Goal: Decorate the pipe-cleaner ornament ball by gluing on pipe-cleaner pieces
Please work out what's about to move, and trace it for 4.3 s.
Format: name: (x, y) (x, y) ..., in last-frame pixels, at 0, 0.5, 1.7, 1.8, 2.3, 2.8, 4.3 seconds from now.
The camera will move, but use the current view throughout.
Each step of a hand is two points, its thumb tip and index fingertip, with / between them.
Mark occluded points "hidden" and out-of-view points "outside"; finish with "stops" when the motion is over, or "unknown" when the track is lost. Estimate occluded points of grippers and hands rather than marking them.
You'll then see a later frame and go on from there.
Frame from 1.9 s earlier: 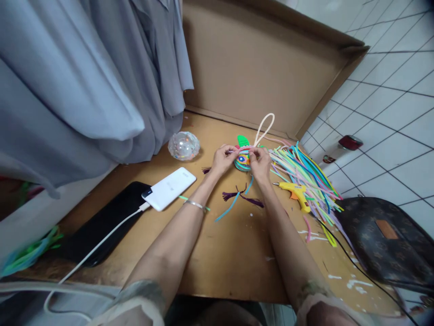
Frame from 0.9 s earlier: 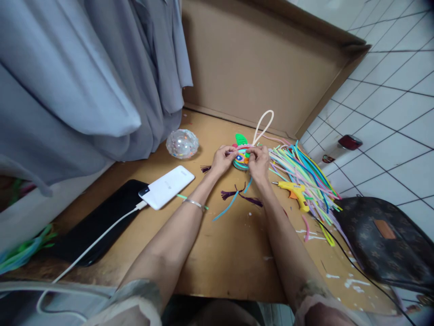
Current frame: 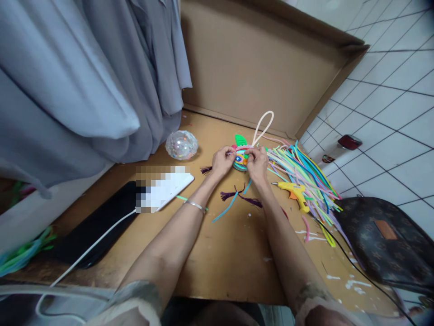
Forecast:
short pale pink pipe-cleaner piece: (241, 149) (241, 149) (242, 173) (241, 175) (235, 171) (236, 173) (240, 180)
red-handled scissors: hidden hidden (271, 206) (270, 204) (266, 197) (259, 187) (252, 194)
left hand: (234, 154)/(235, 154) (234, 155)/(234, 156) (239, 175)/(236, 179) (239, 178)/(237, 180) (236, 175)/(232, 179) (238, 177)/(233, 180) (237, 184)/(237, 185)
right hand: (251, 157)/(243, 154) (252, 156)/(244, 150) (276, 208)/(274, 209) (275, 208)/(272, 208) (264, 196)/(264, 193) (256, 192)/(253, 181) (242, 192)/(243, 191)

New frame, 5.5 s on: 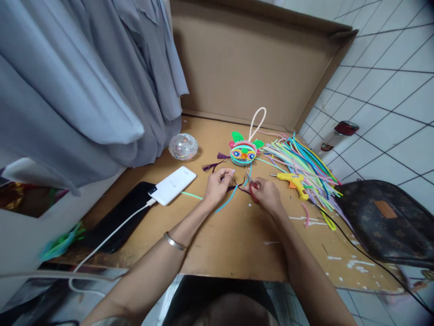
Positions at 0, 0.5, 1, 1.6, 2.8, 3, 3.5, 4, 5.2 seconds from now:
short pale pink pipe-cleaner piece: (233, 174) (233, 172) (243, 180) (244, 182) (247, 177) (254, 170) (248, 177) stops
red-handled scissors: (252, 186) (258, 190) (256, 196) stops
left hand: (234, 172)/(234, 175) (237, 173)/(237, 170) (248, 184)/(246, 172) (248, 183)/(242, 188) (241, 177)/(237, 182) (229, 172)/(227, 174) (240, 178)/(240, 176) (240, 179)/(240, 184) (243, 180)/(239, 183)
right hand: (245, 185)/(249, 187) (260, 190)/(260, 191) (243, 180)/(241, 182) (244, 181)/(244, 183) (256, 173)/(257, 179) (265, 170)/(265, 177) (254, 174)/(255, 180) (250, 176)/(252, 183) (250, 176)/(251, 181)

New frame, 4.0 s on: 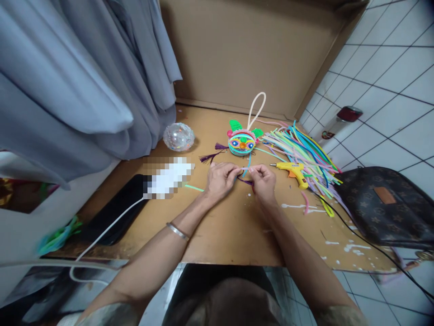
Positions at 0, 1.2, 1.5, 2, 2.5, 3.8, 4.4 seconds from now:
short pale pink pipe-cleaner piece: (245, 168) (246, 167) (246, 167) (243, 145) (241, 132) stops
left hand: (239, 169)/(239, 174) (243, 170)/(238, 174) (244, 170)/(237, 173) (232, 142)/(226, 146) (231, 136)/(226, 140) (233, 140)/(231, 142) (233, 137)/(230, 142)
right hand: (249, 165)/(251, 172) (249, 165)/(250, 171) (250, 166)/(249, 170) (261, 147)/(259, 149) (256, 132)/(260, 129) (244, 138)/(251, 132) (245, 140)/(251, 132)

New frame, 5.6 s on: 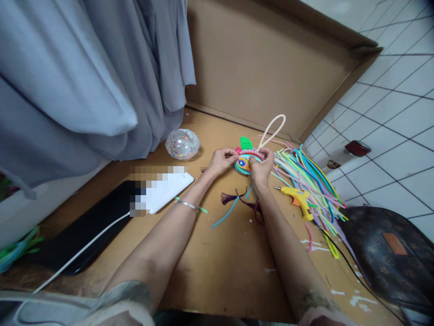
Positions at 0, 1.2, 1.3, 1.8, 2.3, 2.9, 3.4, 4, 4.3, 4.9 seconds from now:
short pale pink pipe-cleaner piece: (250, 152) (250, 152) (250, 152) (249, 152) (232, 147) (226, 152) (223, 149) (227, 172) (229, 171) (228, 168)
bundle of multicolored pipe cleaners: (309, 183) (309, 183) (309, 183) (309, 183) (309, 183) (309, 183) (309, 183) (309, 183) (309, 183) (302, 176)
left hand: (239, 158)/(237, 159) (237, 158)/(237, 159) (237, 158)/(238, 159) (237, 157)/(238, 159) (226, 150)/(227, 152) (220, 156)/(222, 158) (217, 156)/(220, 155) (217, 175)/(221, 173) (223, 180)/(230, 176) (220, 174)/(226, 171)
right hand: (252, 159)/(260, 151) (252, 158)/(260, 151) (252, 159)/(260, 151) (254, 158)/(260, 152) (258, 155)/(262, 151) (261, 154)/(265, 150) (252, 187)/(245, 185) (250, 209)/(241, 205) (294, 193)/(290, 182) (308, 192)/(323, 185)

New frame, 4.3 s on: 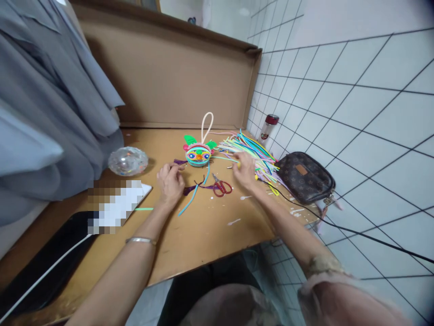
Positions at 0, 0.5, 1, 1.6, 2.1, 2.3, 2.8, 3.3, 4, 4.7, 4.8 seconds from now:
short pale pink pipe-cleaner piece: (179, 167) (178, 166) (183, 175) stops
bundle of multicolored pipe cleaners: (252, 154) (247, 151) (253, 143) (260, 132) (247, 149) (246, 148) (250, 146) (251, 148) (252, 150) (248, 145) (249, 145)
left hand: (178, 176)/(184, 170) (174, 173)/(180, 169) (175, 173)/(181, 170) (175, 173)/(180, 170) (175, 173)/(181, 171) (175, 173)/(180, 171) (174, 172)/(180, 170) (174, 171)/(179, 169) (175, 169)/(178, 168) stops
right hand: (234, 163)/(230, 157) (253, 161)/(263, 152) unknown

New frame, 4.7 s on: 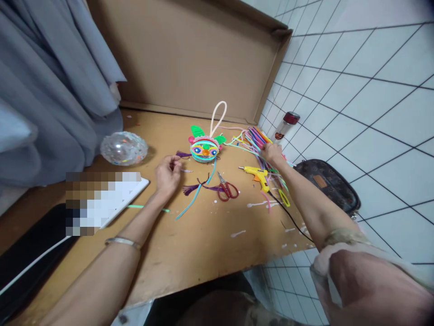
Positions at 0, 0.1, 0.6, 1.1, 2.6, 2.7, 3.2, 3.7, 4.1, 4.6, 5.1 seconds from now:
long dark blue pipe cleaner: hidden hidden hidden hidden hidden hidden (285, 125) (277, 100) (266, 66) (166, 148) (167, 159)
left hand: (180, 163)/(180, 161) (180, 162)/(180, 161) (176, 164)/(177, 161) (174, 163)/(176, 161) (168, 163)/(175, 159) (168, 163)/(175, 160) (172, 164)/(177, 160) (174, 164)/(179, 161) (176, 162)/(184, 160) (190, 160)/(197, 156) (195, 151)/(202, 149)
right hand: (264, 151)/(262, 152) (268, 150)/(265, 151) (278, 159)/(281, 158) (280, 163)/(281, 160) (273, 156)/(273, 154) (272, 157)/(272, 154) (282, 149)/(279, 150) unknown

